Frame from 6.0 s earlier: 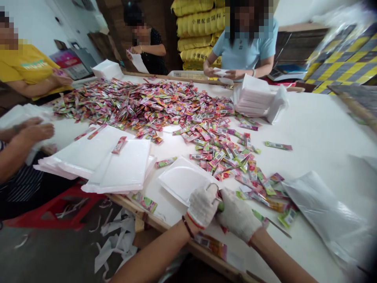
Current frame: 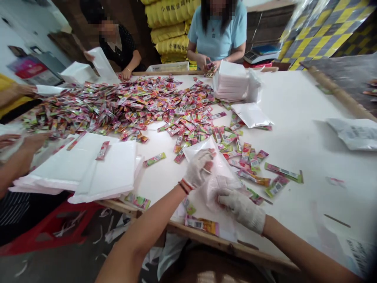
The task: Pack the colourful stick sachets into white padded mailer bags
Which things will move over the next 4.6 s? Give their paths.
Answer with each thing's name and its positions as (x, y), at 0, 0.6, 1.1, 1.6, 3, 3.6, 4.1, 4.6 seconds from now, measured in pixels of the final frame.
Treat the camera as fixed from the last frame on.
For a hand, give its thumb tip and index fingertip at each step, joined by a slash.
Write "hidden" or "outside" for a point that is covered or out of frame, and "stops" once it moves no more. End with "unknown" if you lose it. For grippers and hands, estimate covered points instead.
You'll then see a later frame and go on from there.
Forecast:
white padded mailer bag: (212, 173) (226, 175) (224, 178) (223, 173) (222, 166) (219, 162) (338, 134) (338, 134)
white adhesive backing strip: hidden (317, 222) (317, 222) (317, 222) (317, 222) (317, 222) (293, 261) outside
left hand: (210, 163)/(216, 156) (235, 170)/(234, 156) (205, 191)/(206, 194) (230, 183)/(237, 176) (206, 176)/(204, 179) (223, 171)/(222, 168) (230, 207)/(232, 207) (287, 250)/(286, 248)
right hand: (220, 201)/(219, 209) (238, 191)/(232, 194) (211, 171)/(207, 159) (220, 203)/(217, 207) (250, 180)/(247, 181) (252, 171)/(247, 168) (325, 213)/(331, 215) (314, 268)/(287, 246)

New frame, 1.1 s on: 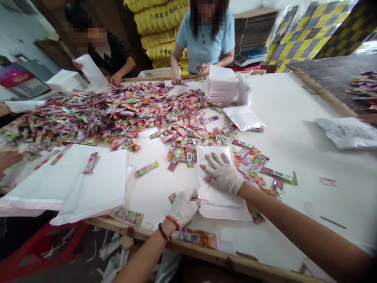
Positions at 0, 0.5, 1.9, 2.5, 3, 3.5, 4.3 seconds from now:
white padded mailer bag: (220, 184) (219, 179) (217, 172) (215, 168) (327, 136) (327, 136) hidden
white adhesive backing strip: (314, 231) (314, 231) (314, 231) (314, 231) (294, 273) outside outside
left hand: (200, 202)/(202, 205) (225, 191)/(232, 183) (200, 185)/(198, 189) (217, 181)/(216, 177) (226, 218)/(229, 217) (287, 263)/(286, 259) (203, 220)/(205, 212)
right hand: (206, 179)/(201, 166) (216, 214)/(213, 218) (245, 186)/(243, 188) (246, 179)/(241, 176) (322, 219)/(327, 220) (316, 280)/(286, 256) outside

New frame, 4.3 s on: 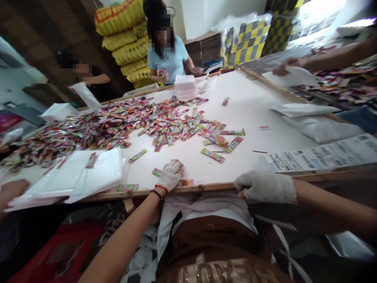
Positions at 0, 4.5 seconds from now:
left hand: (181, 171)/(182, 167) (159, 127)/(162, 116)
right hand: (242, 198)/(243, 202) (169, 124)/(166, 119)

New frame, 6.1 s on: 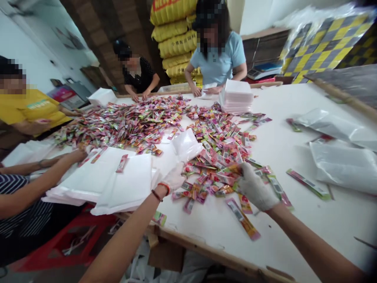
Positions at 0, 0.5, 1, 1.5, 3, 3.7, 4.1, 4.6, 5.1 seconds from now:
bunch of colourful stick sachets: (236, 171) (187, 136) (291, 173) (261, 185) (236, 173) (242, 163) (259, 157) (231, 156) (245, 214)
left hand: (184, 178)/(189, 172) (179, 192)/(176, 197) (207, 182)/(207, 183) (215, 176)/(215, 168) (212, 166)/(215, 160) (209, 168)/(205, 162) (194, 165)/(196, 157) (212, 165)/(212, 157) (176, 205)/(184, 197)
right hand: (236, 174)/(235, 168) (190, 136)/(191, 137) (289, 173)/(287, 172) (259, 186)/(250, 180) (239, 180)/(238, 169) (241, 173)/(244, 167) (252, 167)/(251, 164) (230, 163)/(232, 161) (247, 221)/(245, 211)

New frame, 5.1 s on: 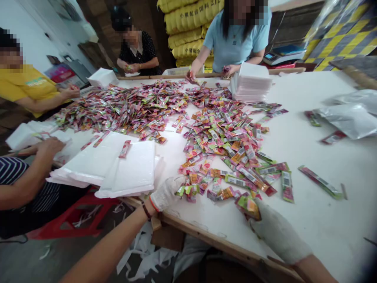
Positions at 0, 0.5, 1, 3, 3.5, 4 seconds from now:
white padded mailer bag: (130, 167) (130, 167) (130, 167) (127, 169) (206, 189) (205, 186)
bunch of colourful stick sachets: (249, 206) (237, 214) (231, 194) hidden (271, 199) (242, 217)
left hand: (179, 193)/(187, 186) (182, 187)/(180, 178) (181, 188)/(183, 176) (139, 175)/(137, 173) (228, 203)/(230, 201) (234, 193)/(236, 196)
right hand: (251, 213)/(249, 203) (243, 208)/(230, 200) (232, 194)/(225, 186) unknown

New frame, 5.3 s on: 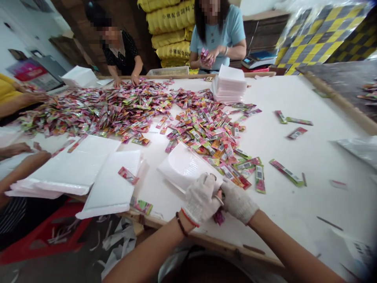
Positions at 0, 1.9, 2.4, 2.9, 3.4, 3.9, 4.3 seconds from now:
white padded mailer bag: (188, 173) (236, 170) (217, 182) (207, 189) (213, 185) (216, 185) (214, 177)
left hand: (217, 190)/(216, 182) (221, 153)/(214, 161) unknown
right hand: (218, 194)/(214, 189) (270, 183)/(292, 202) unknown

